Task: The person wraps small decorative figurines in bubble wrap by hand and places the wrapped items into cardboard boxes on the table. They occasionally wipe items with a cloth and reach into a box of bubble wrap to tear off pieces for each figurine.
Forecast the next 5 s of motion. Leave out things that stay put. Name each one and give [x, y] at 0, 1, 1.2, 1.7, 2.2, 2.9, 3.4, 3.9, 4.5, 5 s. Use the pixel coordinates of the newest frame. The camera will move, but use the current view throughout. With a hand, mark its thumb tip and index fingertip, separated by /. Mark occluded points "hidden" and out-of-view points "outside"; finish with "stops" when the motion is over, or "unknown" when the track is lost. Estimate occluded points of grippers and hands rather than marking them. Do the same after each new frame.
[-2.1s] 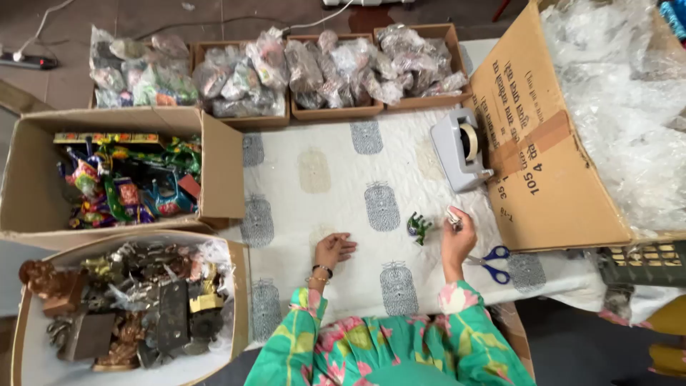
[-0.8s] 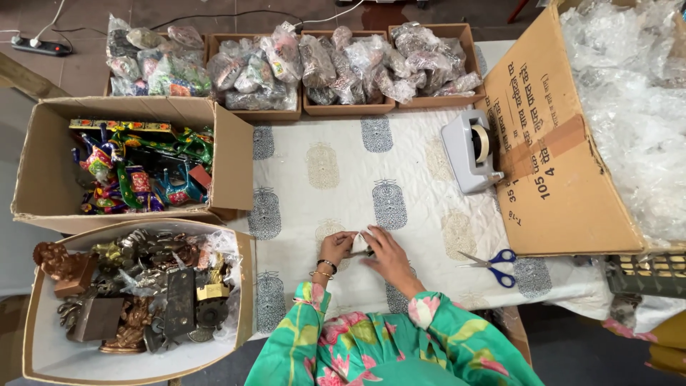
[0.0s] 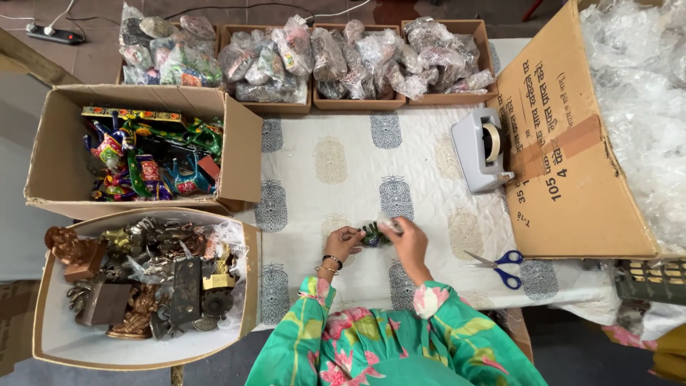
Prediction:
small white wiping cloth: [388, 226] [387, 229] [402, 225] [392, 223] [380, 230] [369, 235] [369, 235] [390, 222] [375, 232] [378, 227]
right hand: [375, 230]/[388, 229] [376, 235]/[385, 235] [399, 227]/[406, 218] [403, 230]/[397, 215] [389, 234]/[380, 231] [374, 236]/[366, 227] [371, 248]/[364, 230] [384, 227]/[389, 216] [384, 236]/[372, 219] [378, 236]/[375, 221]

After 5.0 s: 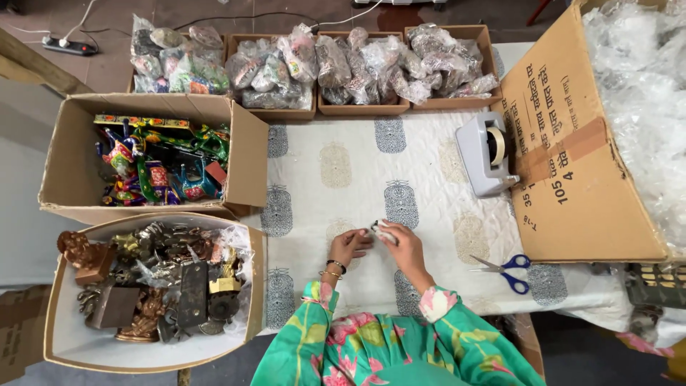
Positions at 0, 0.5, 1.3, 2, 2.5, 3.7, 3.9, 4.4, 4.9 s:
small white wiping cloth: [384, 233] [400, 236] [393, 235] [383, 245] [393, 228] [387, 236] [391, 237] [407, 241] [388, 229]
right hand: [383, 242]/[380, 227] [397, 239]/[400, 225] [388, 234]/[396, 227] [387, 246]/[383, 230] [384, 229]/[386, 222] [383, 241]/[382, 221] [381, 239]/[387, 231] [407, 250]/[401, 238] [390, 238]/[382, 217]

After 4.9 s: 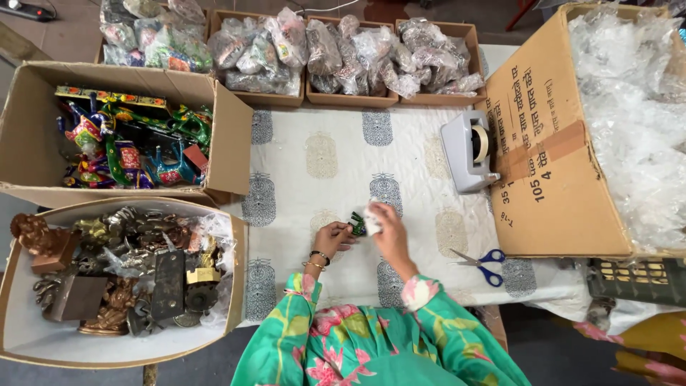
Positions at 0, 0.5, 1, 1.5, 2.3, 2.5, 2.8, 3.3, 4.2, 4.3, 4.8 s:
small white wiping cloth: [372, 220] [368, 225] [364, 237] [386, 225] [365, 239] [365, 229] [368, 226] [377, 233] [378, 227] [380, 226] [365, 242]
right hand: [374, 229]/[367, 207] [372, 233]/[360, 219] [371, 236]/[361, 214] [386, 226]/[385, 212] [371, 247]/[363, 219] [357, 243]/[364, 217] [366, 230]/[366, 217] [369, 235]/[371, 223] [372, 232]/[374, 212] [370, 225]/[369, 217] [365, 241]/[368, 215]

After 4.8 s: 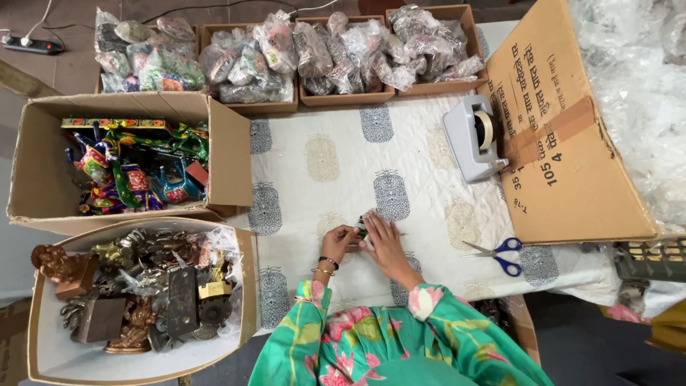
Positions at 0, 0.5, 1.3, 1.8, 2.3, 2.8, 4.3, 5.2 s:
small green painted animal figurine: [362, 231] [365, 230] [365, 228] [364, 227] [365, 225] [364, 226] [368, 217] [365, 211]
small white wiping cloth: [370, 241] [373, 232] [390, 223] [374, 216] [381, 224] [389, 227] [375, 199] [395, 239]
left hand: [355, 229]/[358, 232] [355, 229]/[358, 232] [355, 230]/[354, 226] [357, 231]/[355, 225] [359, 233]/[355, 226] [362, 239]/[357, 224] [366, 223]/[366, 224] [361, 224]/[357, 210]
right hand: [370, 241]/[370, 215] [373, 234]/[371, 214] [374, 222]/[383, 216] [388, 224]/[377, 215] [389, 231]/[383, 228] [393, 239]/[394, 230] [386, 208]/[376, 196] [401, 244]/[395, 233]

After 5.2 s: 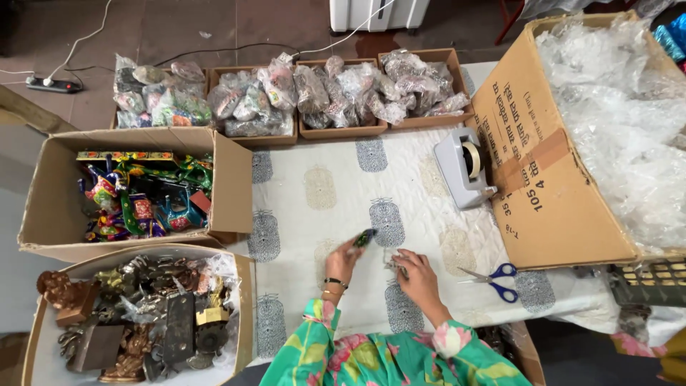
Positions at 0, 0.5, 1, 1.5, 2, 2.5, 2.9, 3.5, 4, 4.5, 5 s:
small white wiping cloth: [394, 265] [382, 234] [382, 233] [393, 241] [373, 235] [371, 221] [402, 247] [402, 249] [380, 231] [379, 255] [365, 240]
left hand: [362, 251]/[357, 237] [376, 258]/[362, 236] [377, 258]/[369, 237] [375, 259]/[370, 238] [373, 258]/[366, 242] [372, 262]/[367, 242] [366, 259]/[356, 240] [369, 250]/[352, 227] [372, 258]/[367, 234] stops
right hand: [400, 270]/[395, 259] [390, 243]/[386, 227] [388, 235]/[383, 225] [396, 242]/[391, 235] [376, 236]/[374, 229] [375, 225]/[373, 217] [402, 250]/[405, 244] [402, 250]/[406, 245] [382, 235]/[381, 226] [392, 264]/[382, 251] [374, 247]/[366, 237]

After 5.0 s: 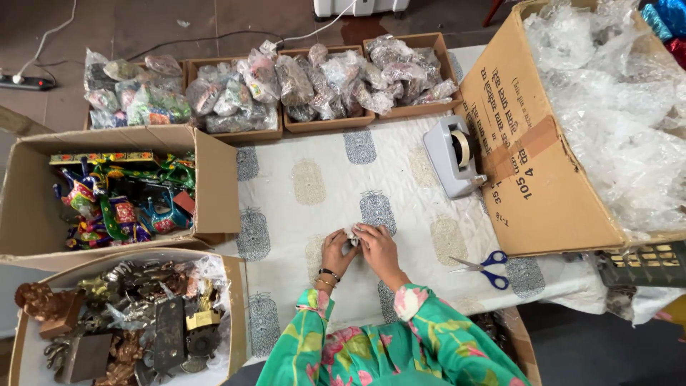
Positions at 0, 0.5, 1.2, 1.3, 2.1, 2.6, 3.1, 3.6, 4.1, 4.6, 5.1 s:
small green painted animal figurine: [353, 240] [356, 243] [350, 247] [349, 246] [352, 240] [356, 239] [370, 243] [367, 245] [369, 246] [365, 246] [353, 227]
small white wiping cloth: [353, 233] [365, 240] [354, 238] [349, 237] [376, 237] [379, 237] [383, 225] [365, 223] [367, 227] [379, 248] [384, 228]
left hand: [357, 248]/[351, 235] [361, 254]/[355, 228] [343, 236]/[349, 242] [341, 238]/[347, 243] [344, 236]/[348, 240] [359, 251]/[354, 239] [360, 245]/[357, 240] [360, 245]/[356, 241] [360, 247]/[356, 243] [360, 247]/[355, 244] [351, 240]/[343, 237]
right hand: [362, 239]/[354, 230] [375, 248]/[369, 236] [362, 243]/[355, 229] [361, 244]/[351, 233] [378, 240]/[373, 231] [383, 238]/[381, 228] [385, 231]/[385, 224] [367, 225]/[366, 217] [375, 231]/[369, 221] [387, 251]/[377, 237] [391, 236]/[388, 223]

